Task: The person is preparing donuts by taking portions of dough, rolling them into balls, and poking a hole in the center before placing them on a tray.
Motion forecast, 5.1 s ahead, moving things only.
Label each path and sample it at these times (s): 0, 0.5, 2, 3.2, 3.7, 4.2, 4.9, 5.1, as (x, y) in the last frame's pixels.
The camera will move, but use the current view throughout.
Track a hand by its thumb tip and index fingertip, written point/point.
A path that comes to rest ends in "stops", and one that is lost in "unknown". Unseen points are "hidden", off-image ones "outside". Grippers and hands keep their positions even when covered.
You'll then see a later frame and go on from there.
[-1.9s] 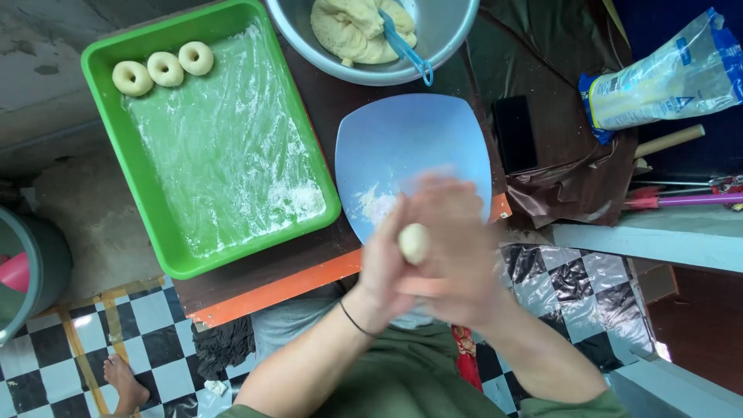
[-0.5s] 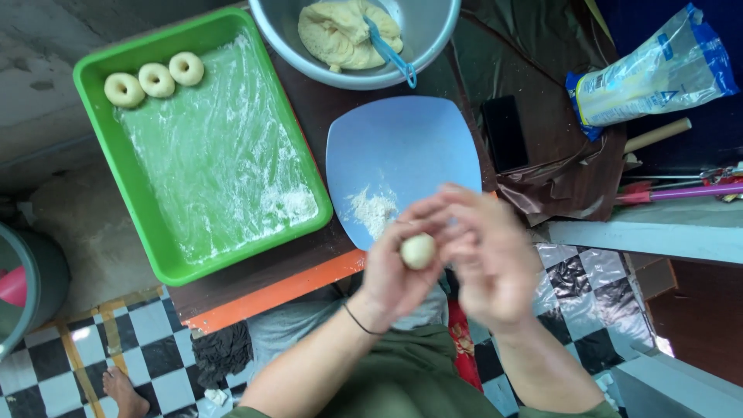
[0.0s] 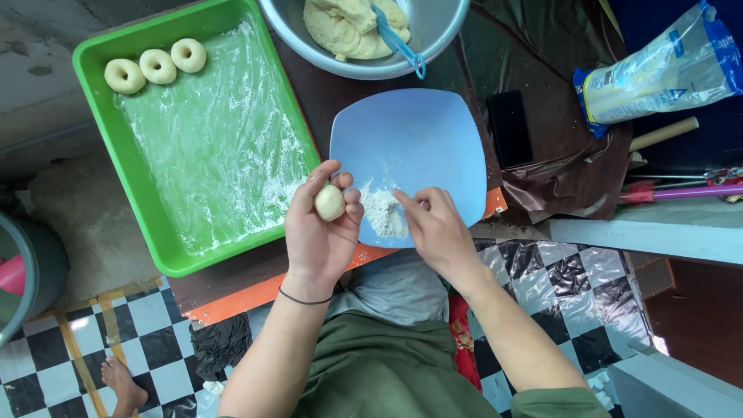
small piece of donut dough: (330, 203) (365, 201) (398, 235) hidden (391, 219) (395, 228) (394, 233) (395, 235)
left hand: (320, 175)/(333, 163) (328, 156)/(372, 139) (334, 167)/(399, 144) (384, 186)/(431, 182) (384, 179)/(420, 160) (376, 178)/(418, 169) (372, 176)/(416, 161) (369, 178)/(420, 153)
right hand: (411, 210)/(397, 193) (417, 232)/(403, 205) (392, 245)/(388, 218) (363, 267)/(373, 188) (433, 210)/(458, 164) (401, 244)/(405, 195) (462, 214)/(468, 200) (389, 251)/(388, 208)

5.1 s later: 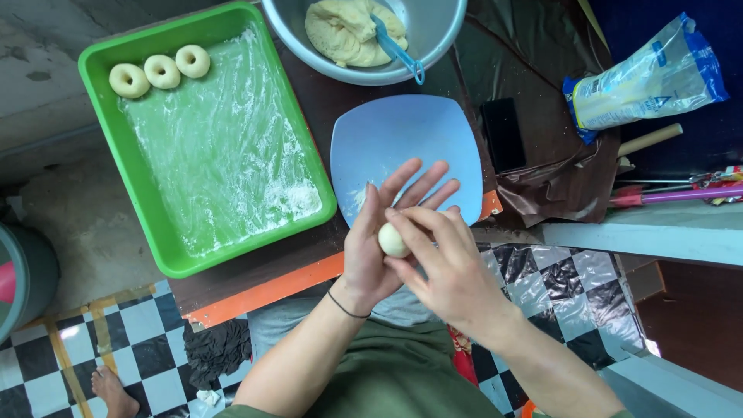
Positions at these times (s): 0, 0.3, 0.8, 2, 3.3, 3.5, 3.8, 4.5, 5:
small piece of donut dough: (394, 239) (399, 234) hidden (412, 256) (414, 242) (420, 253) (414, 249) (410, 245) (409, 239)
left hand: (369, 183)/(418, 160) (375, 184)/(423, 182) (395, 214)/(448, 185) (371, 187)/(451, 188) (397, 204)/(440, 185) (413, 211)/(458, 191) (393, 193)/(444, 183) (382, 175)/(445, 169) (374, 173)/(431, 175)
right hand: (388, 254)/(387, 212) (405, 246)/(404, 203) (423, 256)/(400, 199) (517, 266)/(469, 156) (436, 256)/(425, 200) (417, 240)/(405, 199) (435, 239)/(428, 217) (407, 262)/(418, 220) (406, 252)/(409, 223)

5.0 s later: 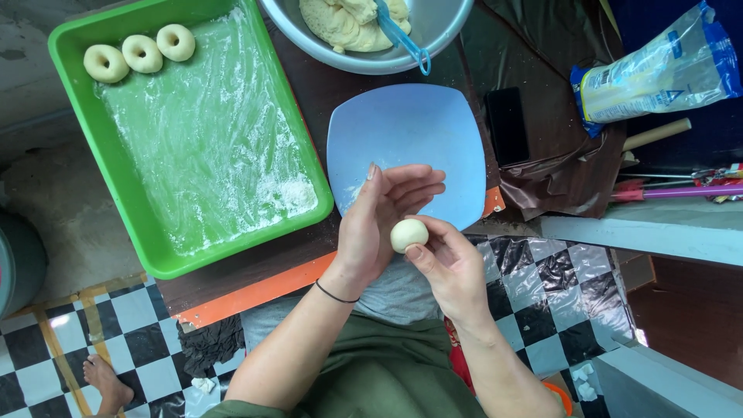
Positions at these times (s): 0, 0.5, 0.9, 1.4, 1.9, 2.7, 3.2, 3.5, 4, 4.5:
small piece of donut dough: (409, 236) (413, 234) (417, 235) (419, 234) (424, 236) (429, 239) (433, 235) (426, 239) (403, 213) (385, 208)
left hand: (373, 167)/(433, 170) (397, 180)/(455, 191) (403, 184)/(453, 193) (403, 185)/(449, 195) (411, 194)/(458, 203) (396, 186)/(445, 193) (401, 181)/(449, 188) (405, 176)/(457, 184) (387, 176)/(428, 176) (381, 177)/(407, 189)
right hand: (406, 250)/(408, 219) (406, 242)/(413, 219) (410, 241)/(413, 220) (412, 241)/(419, 225) (413, 240)/(412, 230) (423, 242)/(421, 236) (425, 240)/(426, 231) (418, 241)/(421, 232) (417, 236)/(409, 218) (401, 242)/(384, 209)

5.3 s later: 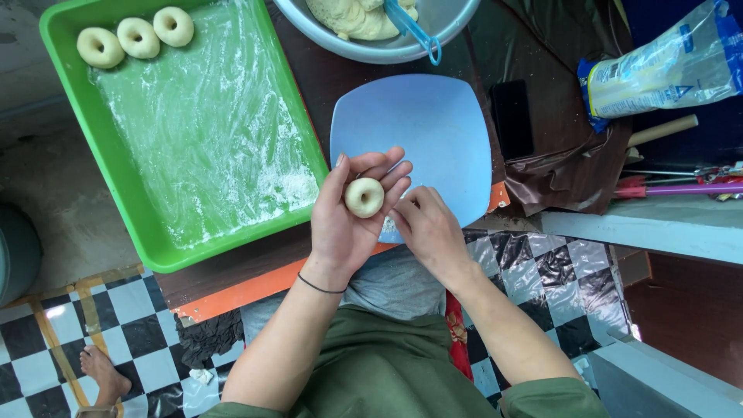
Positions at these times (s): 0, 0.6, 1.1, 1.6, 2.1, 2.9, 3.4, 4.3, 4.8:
small piece of donut dough: (365, 197) (392, 204) (394, 205) (398, 214) (393, 212) (401, 216) (402, 212) (396, 221) (393, 217)
left hand: (339, 155)/(381, 156) (379, 169)/(417, 166) (388, 174)/(414, 185) (372, 163)/(414, 144) (371, 173)/(411, 174) (400, 182)/(421, 202) (401, 180)/(416, 194) (375, 176)/(415, 172) (383, 182)/(417, 190)
right hand: (396, 209)/(397, 208) (408, 213)/(394, 202) (406, 251)/(395, 213) (399, 222)/(406, 198) (397, 235)/(397, 213) (407, 252)/(398, 215) (414, 252)/(402, 225) (388, 237)/(393, 206) (401, 249)/(394, 221)

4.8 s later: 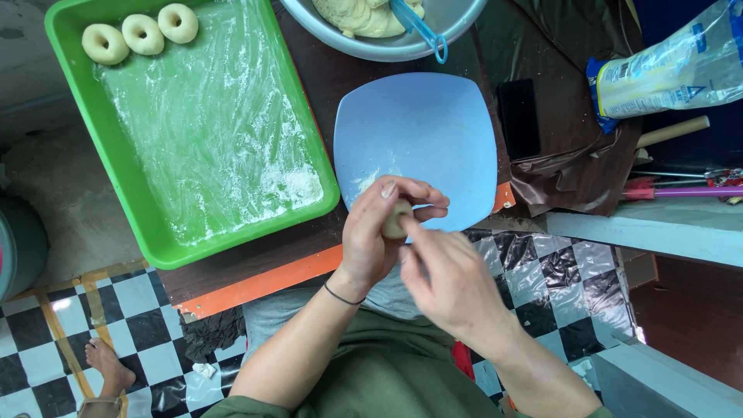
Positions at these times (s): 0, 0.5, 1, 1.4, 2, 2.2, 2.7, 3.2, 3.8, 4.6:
small piece of donut dough: (396, 218) (393, 219) (392, 213) (392, 234) (394, 242) (414, 216) (415, 194) (406, 199) (374, 213) (377, 204)
left hand: (386, 184)/(420, 192) (394, 180)/(409, 190) (383, 176)/(404, 186) (389, 192)/(412, 205) (374, 187)/(429, 165) (400, 199)/(420, 184) (421, 211)/(413, 190) (407, 209)/(405, 206) (368, 207)/(378, 220) (355, 187)/(376, 215)
right hand: (404, 251)/(397, 223) (395, 246)/(391, 229) (400, 251)/(390, 219) (395, 269)/(391, 246) (392, 244)/(403, 217) (404, 220)/(415, 200) (418, 197)/(422, 162) (410, 203)/(413, 171) (380, 223)/(383, 195) (395, 200)/(378, 173)

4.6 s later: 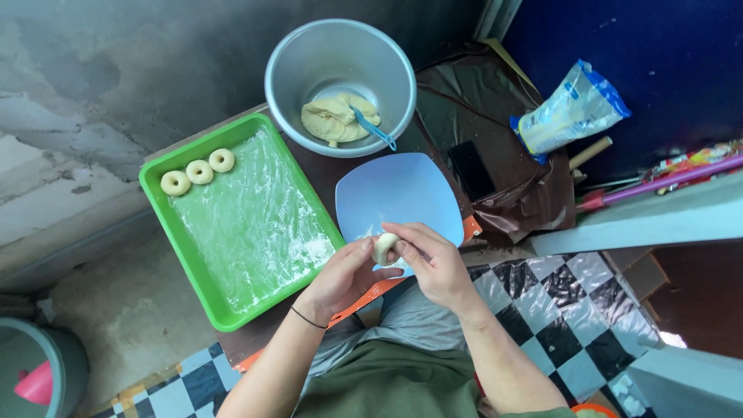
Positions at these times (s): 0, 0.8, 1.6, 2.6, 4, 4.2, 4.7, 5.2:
small piece of donut dough: (387, 247) (399, 227) (391, 220) (390, 225) (396, 222) stops
left hand: (369, 238)/(387, 255) (383, 219)/(403, 230) (377, 217)/(394, 232) (375, 207)/(397, 228) (380, 213)/(401, 231) (383, 210)/(405, 224) (385, 213)/(402, 231) (386, 223)/(404, 231)
right hand: (398, 242)/(383, 226) (413, 222)/(396, 210) (409, 220)/(394, 201) (403, 213)/(389, 203) (408, 211)/(391, 198) (408, 213)/(390, 201) (411, 213)/(393, 200) (414, 218)/(398, 199)

